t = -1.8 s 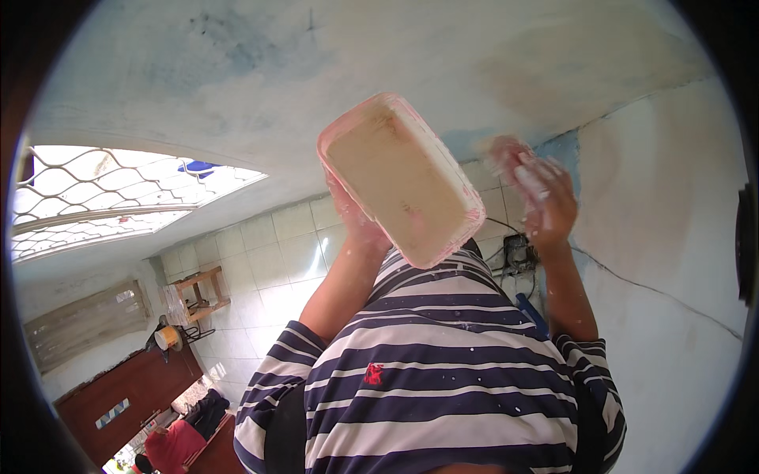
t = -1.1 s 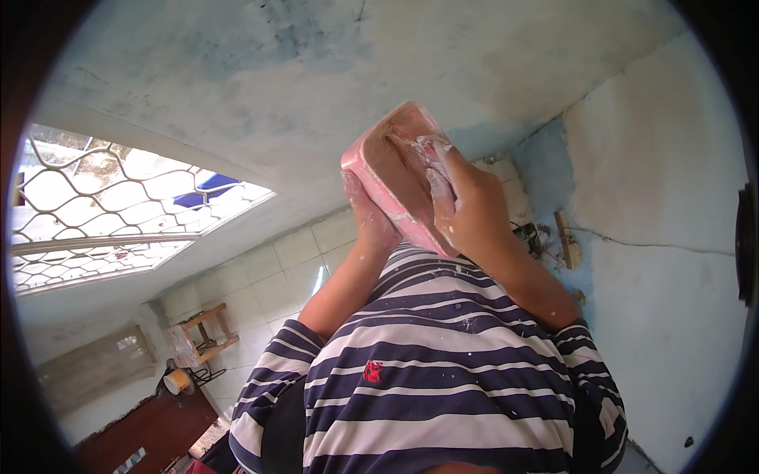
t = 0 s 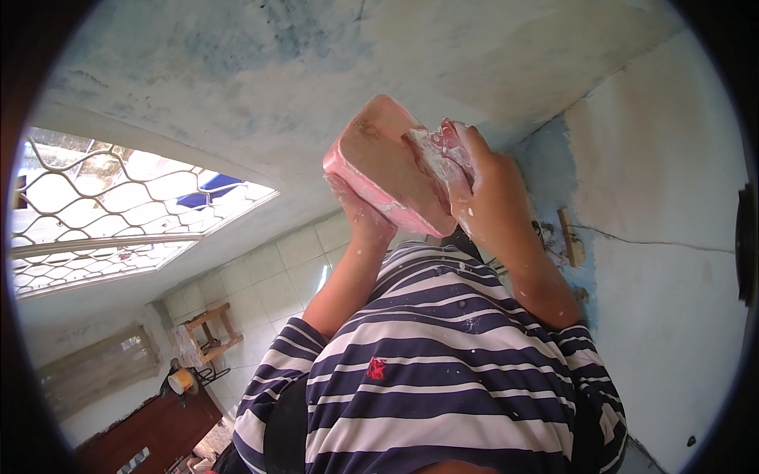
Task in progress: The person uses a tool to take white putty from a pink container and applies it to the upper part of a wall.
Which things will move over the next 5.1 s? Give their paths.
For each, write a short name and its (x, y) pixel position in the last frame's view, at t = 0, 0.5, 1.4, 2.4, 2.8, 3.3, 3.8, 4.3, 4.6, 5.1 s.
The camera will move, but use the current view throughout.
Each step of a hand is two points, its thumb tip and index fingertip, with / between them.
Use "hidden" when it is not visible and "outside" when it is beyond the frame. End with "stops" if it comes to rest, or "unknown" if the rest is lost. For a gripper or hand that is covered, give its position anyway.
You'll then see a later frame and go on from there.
pink plastic putty container: (390, 167) (386, 166) (390, 167) (396, 171) (400, 181) (388, 170) (386, 174) (379, 167) (385, 174) (382, 169)
red putty scraper: (440, 152) (422, 159) (421, 159) (432, 160) (420, 148) (416, 158) (419, 157) (424, 159) (415, 163) (433, 146)
left hand: (320, 179)/(361, 136) (330, 178)/(366, 138) (328, 171)/(364, 134) (333, 178)/(367, 138) (339, 180)/(376, 145) (327, 172)/(358, 136) (326, 174)/(361, 141) (315, 169)/(351, 135) (328, 173)/(361, 141) (317, 168)/(347, 134)
right hand: (452, 168)/(452, 136) (429, 170)/(423, 142) (431, 169)/(425, 139) (440, 172)/(435, 144) (427, 159)/(421, 128) (428, 171)/(425, 140) (425, 170)/(424, 141) (437, 172)/(435, 141) (419, 174)/(420, 148) (450, 158)/(470, 155)

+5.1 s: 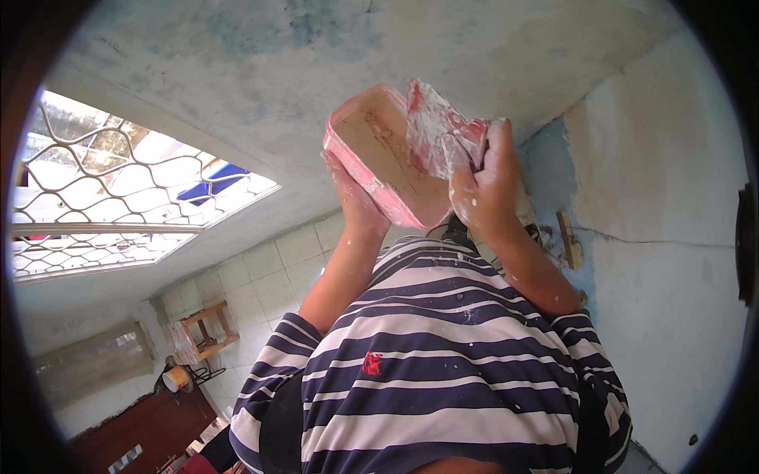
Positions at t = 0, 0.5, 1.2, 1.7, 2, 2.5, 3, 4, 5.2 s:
pink plastic putty container: (388, 158) (386, 163) (392, 172) (403, 167) (402, 165) (399, 164) (388, 166) (393, 172) (458, 149)
red putty scraper: (440, 132) (415, 124) (420, 139) (440, 137) (447, 134) (438, 142) (436, 136) (418, 143) (494, 128)
left hand: (324, 153)/(354, 124) (328, 159)/(359, 129) (336, 163)/(366, 136) (346, 157)/(382, 132) (342, 156)/(377, 129) (332, 158)/(363, 125) (329, 161)/(365, 130) (366, 179)/(372, 148) (438, 146)/(436, 122)
right hand: (456, 143)/(475, 141) (422, 145)/(441, 107) (432, 166)/(437, 126) (450, 160)/(464, 123) (455, 159)/(473, 124) (446, 179)/(455, 141) (451, 162)/(463, 119) (430, 166)/(435, 131) (505, 156)/(507, 117)

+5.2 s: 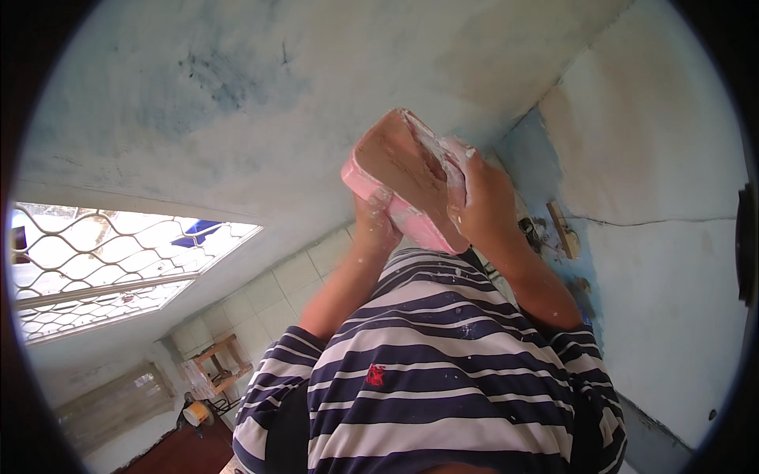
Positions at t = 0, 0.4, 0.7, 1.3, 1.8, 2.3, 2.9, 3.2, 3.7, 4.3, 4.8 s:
pink plastic putty container: (404, 181) (462, 156) (522, 138) (572, 146) (573, 137) (574, 136) (566, 129) (565, 131) (571, 134) (564, 128) (561, 132)
red putty scraper: (434, 155) (501, 132) (573, 123) (611, 135) (624, 128) (614, 123) (605, 133) (607, 136) (599, 139) (608, 136) (608, 133)
left hand: (379, 185)/(382, 154) (442, 157)/(436, 126) (502, 132)/(496, 116) (562, 139)/(553, 124) (563, 125)/(555, 115) (565, 123)/(554, 113) (555, 120)/(550, 109) (556, 127)/(548, 115) (565, 132)/(549, 110) (549, 120)/(545, 107) (543, 124)/(542, 111)
right hand: (452, 182)/(445, 142) (512, 157)/(518, 121) (578, 142)/(586, 117) (615, 148)/(622, 131) (624, 143)/(633, 129) (619, 138)/(625, 124) (609, 147)/(611, 130) (609, 145)/(613, 132) (600, 148)/(605, 135) (609, 145)/(615, 133) (610, 144)/(617, 131)

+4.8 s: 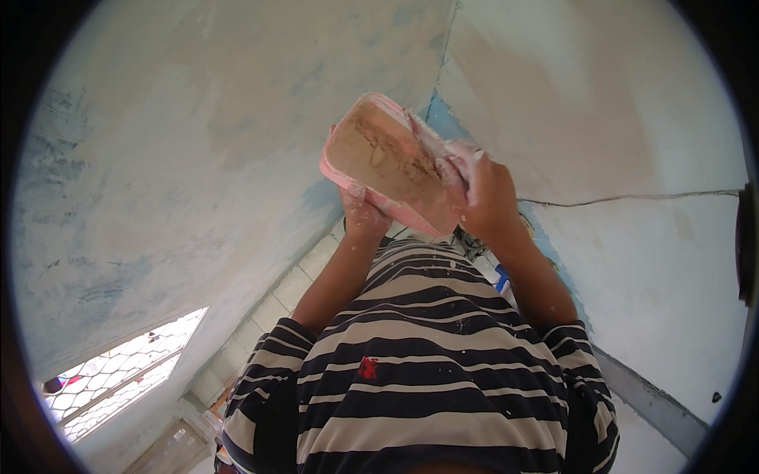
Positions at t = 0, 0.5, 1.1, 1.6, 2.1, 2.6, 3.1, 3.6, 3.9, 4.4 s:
pink plastic putty container: (389, 165) (389, 170) (400, 176) (398, 173) (398, 169) (400, 168) (402, 172) (408, 176) (406, 174) (417, 170)
red putty scraper: (436, 154) (431, 158) (437, 158) (432, 156) (440, 159) (449, 160) (465, 158) (452, 169) (462, 166) (461, 164)
left hand: (350, 175)/(360, 146) (359, 184)/(361, 146) (374, 191)/(366, 149) (368, 188)/(368, 150) (367, 189)/(370, 148) (362, 188)/(363, 150) (378, 197)/(351, 135) (384, 192)/(372, 138) (387, 191)/(373, 136) (392, 181)/(392, 136)
right hand: (444, 169)/(453, 144) (435, 170)/(444, 146) (438, 175)/(448, 142) (440, 170)/(445, 143) (448, 175)/(450, 148) (463, 178)/(465, 149) (472, 171)/(477, 147) (457, 183)/(462, 156) (467, 176)/(478, 153) (470, 176)/(477, 146)

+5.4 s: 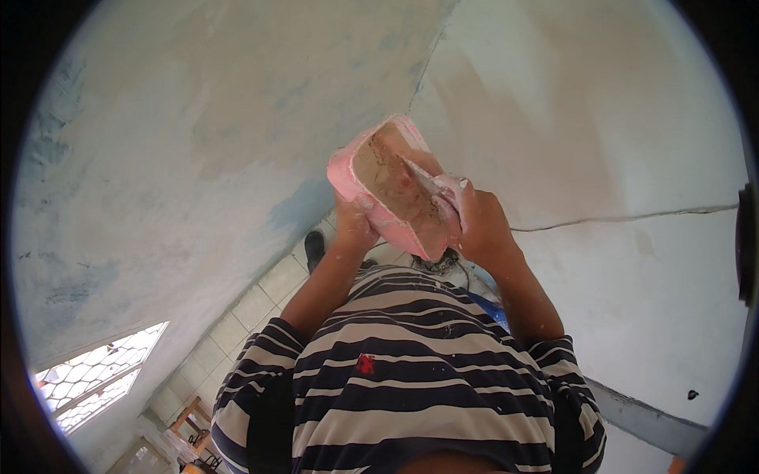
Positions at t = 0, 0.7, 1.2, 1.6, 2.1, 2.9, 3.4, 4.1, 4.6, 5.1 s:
pink plastic putty container: (393, 187) (384, 186) (382, 185) (381, 190) (365, 209) (297, 212) (252, 240) (238, 256) (230, 254) (232, 259)
red putty scraper: (432, 188) (424, 185) (419, 190) (439, 182) (420, 216) (337, 214) (280, 227) (236, 236) (240, 237) (219, 260)
left hand: (364, 198)/(366, 152) (348, 195)/(361, 157) (360, 196)/(356, 156) (338, 191)/(354, 164) (276, 231)/(313, 171) (230, 214)/(267, 170) (204, 261)/(234, 207) (176, 240)/(218, 195) (168, 257)/(202, 203) (181, 250)/(206, 214)
right hand: (438, 206)/(445, 177) (432, 202)/(435, 174) (424, 208)/(429, 175) (447, 196)/(466, 165) (432, 234)/(442, 199) (346, 224)/(364, 187) (286, 247)/(303, 219) (241, 260)/(258, 225) (246, 266)/(245, 247) (230, 279)/(227, 259)

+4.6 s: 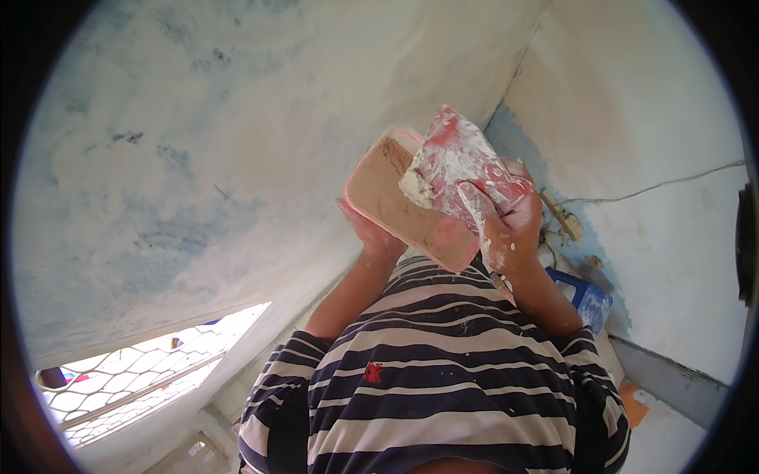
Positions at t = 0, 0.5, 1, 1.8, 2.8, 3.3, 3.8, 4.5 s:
red putty scraper: (460, 166) (421, 195) (442, 171) (436, 170) (412, 170) (445, 175) (457, 166) (424, 198)
left hand: (336, 202)/(370, 152) (351, 196)/(374, 164) (342, 195)/(375, 157) (341, 184)/(372, 155) (347, 178)/(369, 153) (362, 176)/(369, 162) (349, 183)/(378, 155) (341, 190)/(372, 160)
right hand: (464, 195)/(465, 176) (436, 213)/(432, 193) (444, 193)/(441, 181) (437, 194)/(436, 181) (436, 196)/(423, 176) (455, 205)/(444, 177) (480, 185)/(478, 166) (448, 207)/(438, 181)

